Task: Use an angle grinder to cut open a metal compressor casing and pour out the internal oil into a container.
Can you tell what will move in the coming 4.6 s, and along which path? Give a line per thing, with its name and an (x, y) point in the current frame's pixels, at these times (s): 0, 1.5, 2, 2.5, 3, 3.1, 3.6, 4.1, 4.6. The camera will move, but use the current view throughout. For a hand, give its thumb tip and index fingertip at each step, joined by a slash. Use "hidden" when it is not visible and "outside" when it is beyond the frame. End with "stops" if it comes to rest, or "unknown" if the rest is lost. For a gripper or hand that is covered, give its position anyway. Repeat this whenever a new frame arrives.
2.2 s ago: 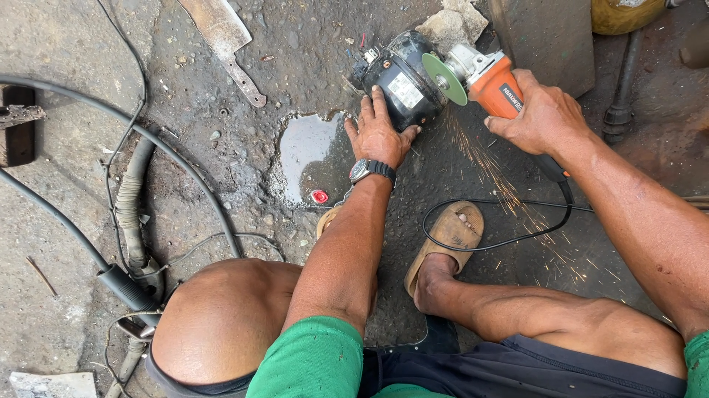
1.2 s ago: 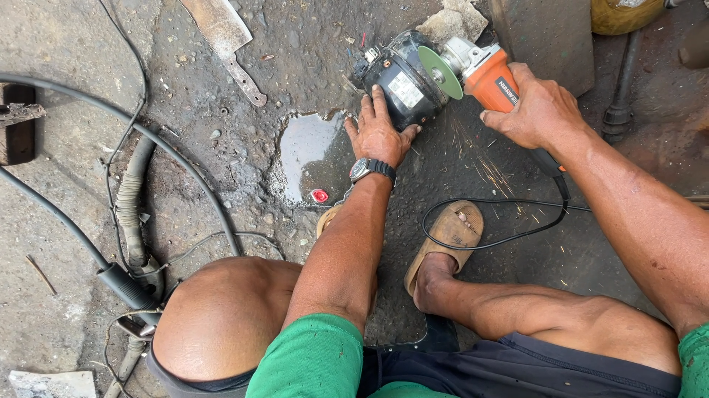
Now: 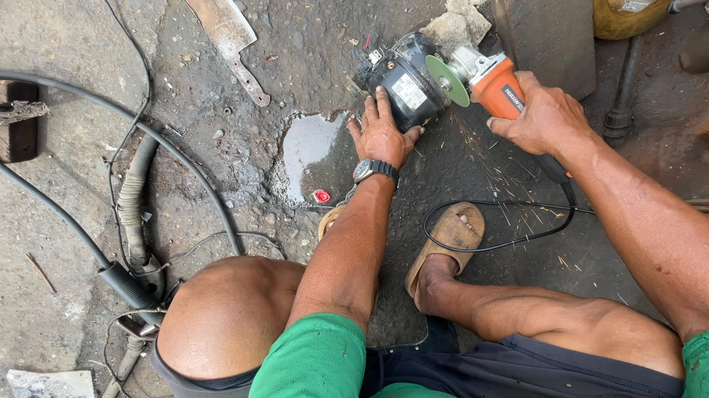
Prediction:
orange angle grinder with green disc: (501, 92) (495, 82) (495, 80) (489, 73) (487, 72) (488, 73) (492, 80) (496, 88) (528, 85)
left hand: (422, 131)/(380, 90) (422, 131)/(381, 89) (422, 131)/(381, 90) (422, 131)/(381, 89) (422, 131)/(381, 90) (423, 131)/(381, 90) (422, 132)/(380, 90) (422, 131)/(380, 90) (479, 169)/(459, 136)
right hand: (492, 126)/(516, 84) (486, 116)/(512, 78) (485, 115)/(514, 80) (480, 109)/(504, 63) (478, 108)/(505, 52) (479, 109)/(505, 59) (486, 114)/(510, 74) (489, 122)/(514, 85) (506, 102)/(524, 87)

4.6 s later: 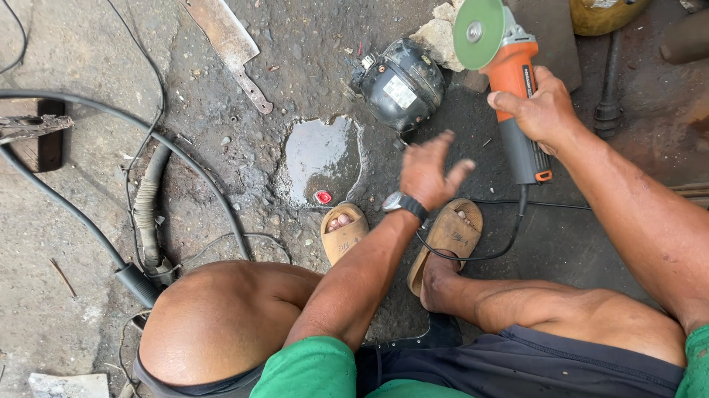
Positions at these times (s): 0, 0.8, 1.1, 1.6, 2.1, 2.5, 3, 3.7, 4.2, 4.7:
orange angle grinder with green disc: (513, 80) (550, 77) (577, 148) (578, 206) (543, 199) (535, 198) (527, 194) (525, 194) (518, 202) (519, 209)
left hand: (471, 161)/(452, 132) (535, 229)/(520, 197) (478, 258)/(461, 212) (397, 142)/(381, 98) (423, 126)/(412, 91) (418, 131)/(408, 94) (421, 126)/(409, 92) (446, 123)/(426, 82) (512, 192)/(484, 72) (513, 171)/(477, 87)
right hand: (493, 97)/(510, 83) (535, 90)/(537, 74) (555, 166)/(628, 134) (530, 216)/(604, 190) (496, 208)/(548, 206) (490, 207)/(537, 203) (485, 204)/(530, 200) (484, 205)/(529, 198) (477, 218)/(520, 202) (474, 219)/(520, 206)

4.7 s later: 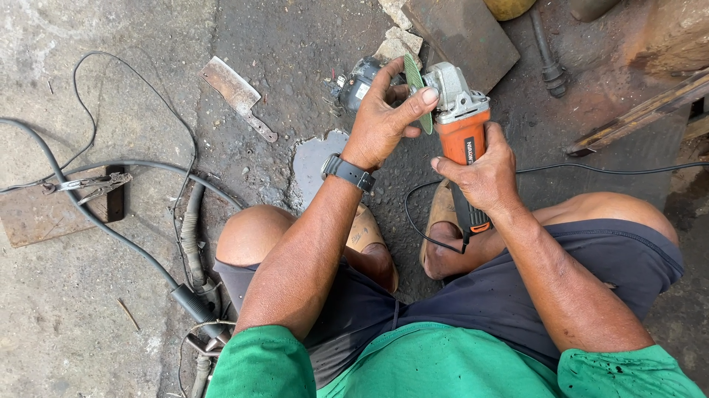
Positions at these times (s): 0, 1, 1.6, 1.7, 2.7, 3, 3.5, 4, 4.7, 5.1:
orange angle grinder with green disc: (462, 138) (463, 144) (464, 144) (464, 144) (462, 148) (460, 143) (445, 160) (439, 159) (459, 153) (545, 116)
left hand: (429, 96)/(404, 60) (414, 80)/(418, 77) (435, 133)/(419, 52) (436, 132)/(416, 53) (428, 138)/(428, 79) (351, 86)/(412, 88) (392, 198)/(345, 87) (299, 149)/(335, 122) (426, 210)/(382, 121) (517, 217)/(487, 148)
right hand: (436, 161)/(469, 142) (437, 164)/(473, 146) (438, 165)/(469, 148) (438, 166)/(470, 149) (435, 168)/(457, 128) (438, 170)/(482, 125) (443, 177)/(482, 134) (441, 180)/(480, 133) (434, 179)/(462, 143) (524, 127)/(519, 114)

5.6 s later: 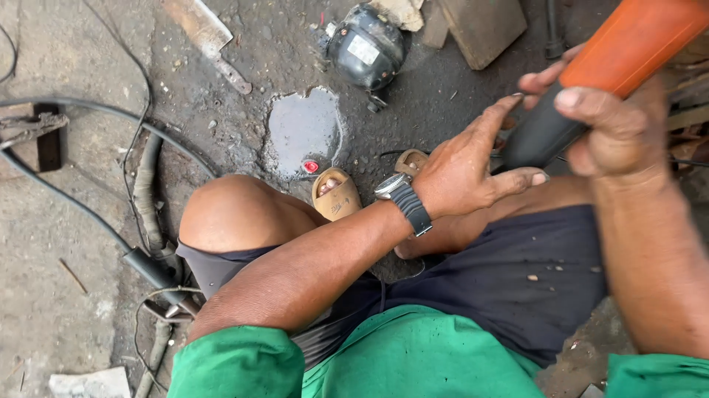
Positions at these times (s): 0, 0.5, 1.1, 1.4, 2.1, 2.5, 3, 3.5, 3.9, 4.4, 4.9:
orange angle grinder with green disc: (626, 50) (525, 53) (465, 64) (482, 51) (487, 82) (482, 79) (481, 78) (480, 75) (479, 73) (476, 71) (474, 70)
left hand: (544, 180)/(519, 96) (456, 148)/(439, 140) (468, 155)/(466, 165) (491, 147)/(487, 155) (394, 80)/(349, 41) stops
right hand: (567, 101)/(567, 60) (505, 97)/(516, 83) (441, 96)/(449, 86) (459, 87)/(469, 73) (485, 112)/(499, 96) (481, 109)/(495, 90) (482, 106)/(496, 87) (483, 103)/(495, 83) (481, 101)/(494, 81) stops

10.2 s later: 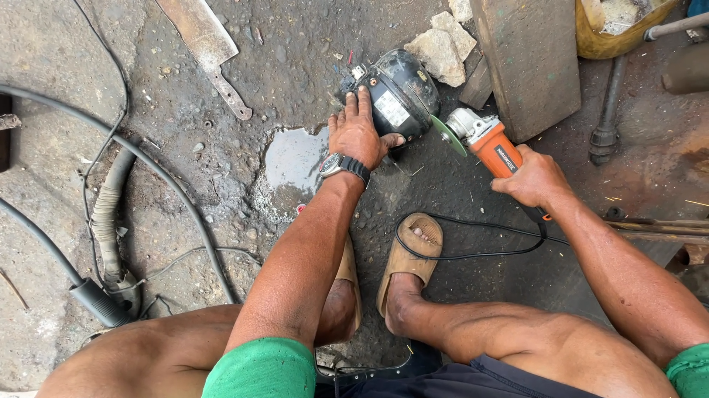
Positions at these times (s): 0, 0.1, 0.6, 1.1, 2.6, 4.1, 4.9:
orange angle grinder with green disc: (497, 153) (497, 154) (495, 152) (495, 151) (497, 153) (496, 136) (480, 97)
right hand: (493, 188)/(510, 163) (493, 189)/(511, 164) (492, 187)/(509, 163) (494, 187)/(510, 162) (495, 188)/(512, 163) (494, 177)/(513, 150) (476, 146)/(499, 112)

